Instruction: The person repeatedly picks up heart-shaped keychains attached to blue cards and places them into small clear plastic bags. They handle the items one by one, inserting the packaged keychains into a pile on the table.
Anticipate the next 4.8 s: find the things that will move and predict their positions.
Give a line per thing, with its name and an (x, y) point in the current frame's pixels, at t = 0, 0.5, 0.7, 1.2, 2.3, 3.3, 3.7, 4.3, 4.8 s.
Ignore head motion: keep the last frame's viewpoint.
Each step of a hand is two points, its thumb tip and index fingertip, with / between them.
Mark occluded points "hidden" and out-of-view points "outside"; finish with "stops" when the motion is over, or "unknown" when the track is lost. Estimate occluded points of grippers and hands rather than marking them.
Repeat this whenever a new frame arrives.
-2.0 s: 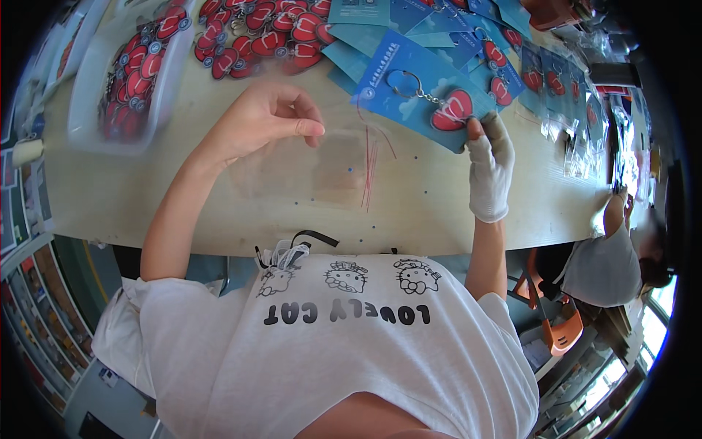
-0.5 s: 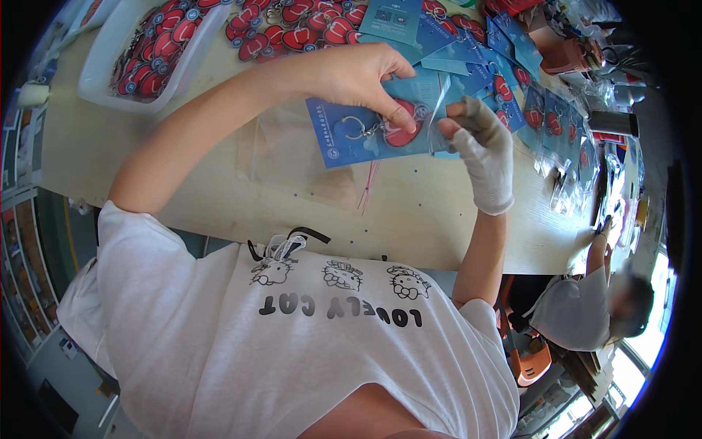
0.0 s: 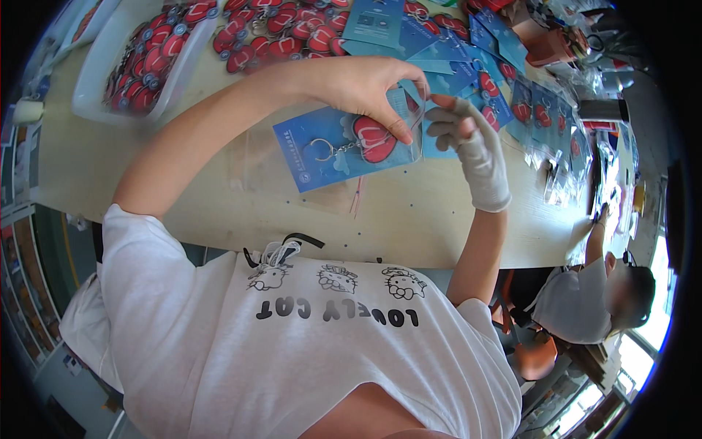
blue card with red heart keychain: (346, 143) (360, 134) (356, 132) (446, 128) (525, 99) stops
clear plastic bag: (349, 143) (363, 134) (361, 133) (448, 129) (524, 103) stops
blue card with red heart keychain: hidden hidden hidden hidden (504, 121) (434, 50) (413, 52) (422, 100) (420, 129)
clear plastic bag: hidden hidden hidden hidden hidden hidden hidden (309, 163) (298, 149)
left hand: (405, 140)/(414, 104) (414, 139)/(434, 96) (407, 135)/(426, 102) (462, 116)/(473, 68) (492, 101)/(483, 89) (427, 23)/(453, 34) (417, 64)/(427, 47) (316, 153)/(321, 125) (301, 122)/(310, 112)
right hand: (444, 122)/(434, 105) (452, 123)/(441, 114) (450, 128)/(445, 115) (506, 156)/(500, 145) (511, 145)/(506, 136) (456, 108)/(468, 99) (449, 100)/(435, 94) (446, 143)/(449, 126) (454, 159)/(457, 136)

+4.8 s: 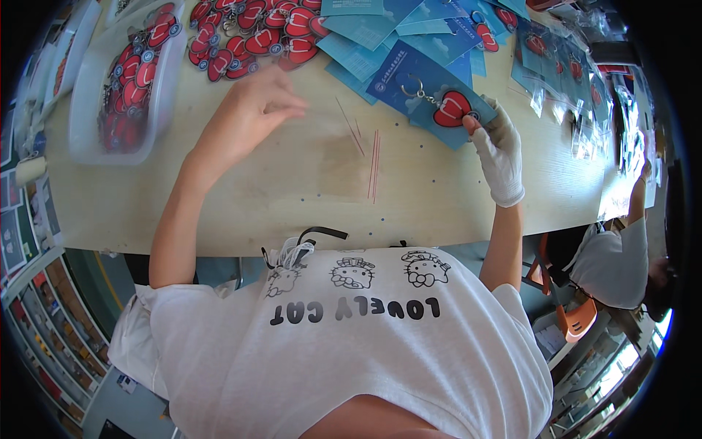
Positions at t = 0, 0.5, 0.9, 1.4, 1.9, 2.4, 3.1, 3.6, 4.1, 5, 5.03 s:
blue card with red heart keychain: (430, 95) (428, 83) (435, 114) (391, 115) (351, 144) (432, 112) (533, 47) stops
clear plastic bag: (302, 143) (300, 136) (305, 144) (365, 126) (349, 145) (432, 112) (533, 51) stops
blue card with red heart keychain: hidden hidden hidden hidden hidden (486, 18) (477, 19) (488, 26) (482, 41) (477, 61) (468, 58)
left hand: (299, 114)/(306, 101) (314, 108)/(312, 107) (347, 104)/(344, 101) (377, 129)/(370, 118) (396, 139)/(393, 124) (443, 95)/(448, 43) (468, 17)/outside (473, 14)/outside (477, 22)/(493, 19) (311, 134)/(293, 97) (308, 147)/(291, 110)
right hand: (472, 125)/(472, 98) (477, 102)/(475, 74) (483, 114)/(471, 79) (446, 103)/(438, 73) (430, 131)/(417, 120) (508, 130)/(501, 109) (475, 51)/(494, 34) (486, 67)/(492, 42) (517, 88)/(512, 58) (515, 103)/(506, 92) (505, 101)/(496, 92)

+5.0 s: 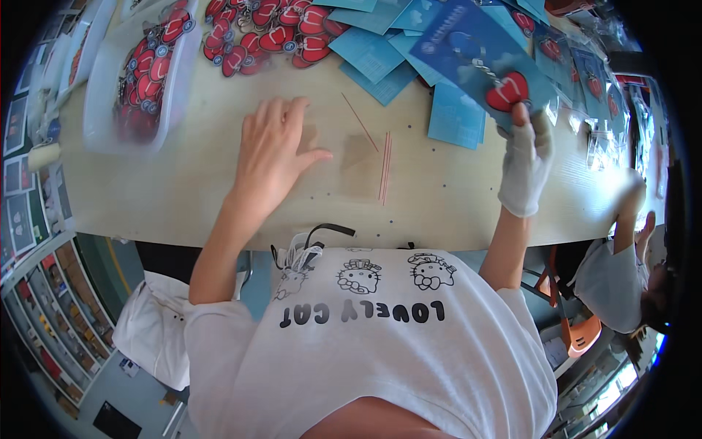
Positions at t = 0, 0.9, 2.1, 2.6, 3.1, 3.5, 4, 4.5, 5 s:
blue card with red heart keychain: (483, 61) (413, 82) (378, 121) (411, 123) (608, 106) stops
clear plastic bag: (318, 145) (306, 148) (361, 130) (405, 124) (613, 115) stops
left hand: (320, 144)/(303, 107) (319, 123)/(309, 124) (372, 126)/(372, 116) (457, 118)/(451, 96) outside/(535, 8) outside/(529, 3) outside/(540, 13) outside outside
right hand: (519, 108)/(511, 97) (459, 96)/(449, 85) (450, 107)/(437, 96) (473, 146)/(468, 124) (618, 132)/(623, 136) (520, 38)/(546, 18) (554, 76)/(564, 52) outside/(532, 8) (544, 10)/(540, 10)

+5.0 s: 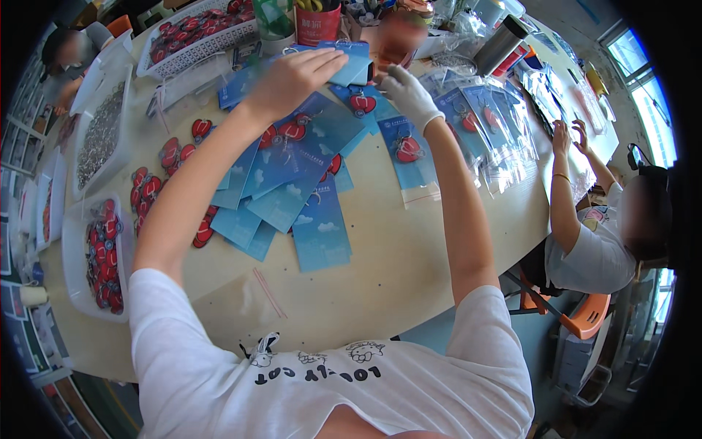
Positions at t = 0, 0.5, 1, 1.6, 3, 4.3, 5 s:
stack of blue keychain cards: (331, 64) (261, 210) (246, 216) (226, 205) stops
blue card with red heart keychain: hidden hidden hidden (232, 136) (211, 205) (294, 222) (304, 240)
left hand: (322, 75)/(344, 59) (265, 233)/(283, 209) (227, 260)/(218, 226) (246, 190)/(221, 163) (187, 198)/(184, 192) (228, 293)/(224, 292) (240, 287)/(237, 287)
right hand: (377, 79)/(380, 77) (364, 114)/(376, 107) (316, 119)/(329, 105) (248, 134)/(253, 109) (242, 248)/(237, 236) (329, 234)/(328, 209) (334, 236)/(326, 208)

